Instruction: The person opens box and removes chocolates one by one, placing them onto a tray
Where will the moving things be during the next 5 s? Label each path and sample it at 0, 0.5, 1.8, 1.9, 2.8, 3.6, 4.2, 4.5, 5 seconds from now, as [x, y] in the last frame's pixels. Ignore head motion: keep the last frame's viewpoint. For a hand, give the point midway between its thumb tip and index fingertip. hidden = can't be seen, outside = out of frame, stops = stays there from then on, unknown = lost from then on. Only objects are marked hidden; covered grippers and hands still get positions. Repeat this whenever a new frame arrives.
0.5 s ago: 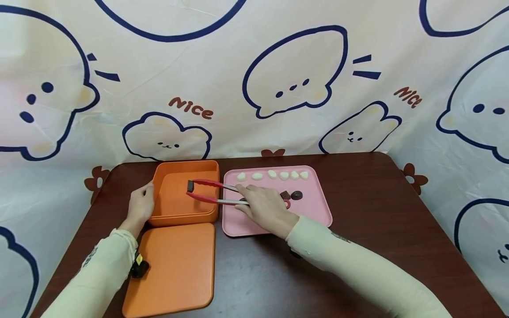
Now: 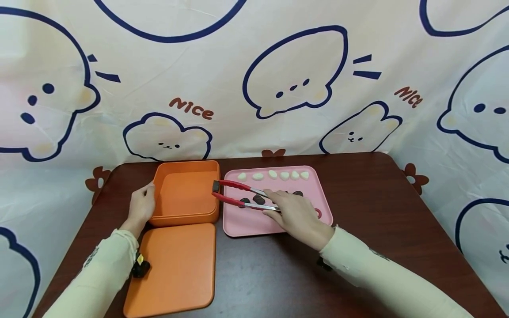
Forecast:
red-tipped metal tongs: [255, 199] [290, 203] [351, 206] [352, 207] [347, 206] [347, 205] [342, 199] [338, 199] [335, 198]
dark oval chocolate: [216, 187] [248, 187] [314, 192] [315, 192] [306, 195] stops
right hand: [257, 202] [291, 206] [354, 211] [354, 210] [349, 209] [349, 208] [342, 204] [338, 205] [333, 205]

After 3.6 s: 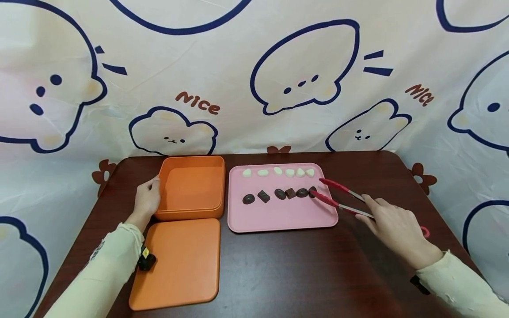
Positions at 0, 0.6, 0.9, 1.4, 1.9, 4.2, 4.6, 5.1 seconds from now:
red-tipped metal tongs: [353, 204] [348, 198] [345, 197] [341, 197] [334, 195] [358, 193] [359, 195] [358, 198]
right hand: [355, 207] [348, 203] [344, 204] [339, 204] [332, 201] [356, 198] [357, 205] [357, 208]

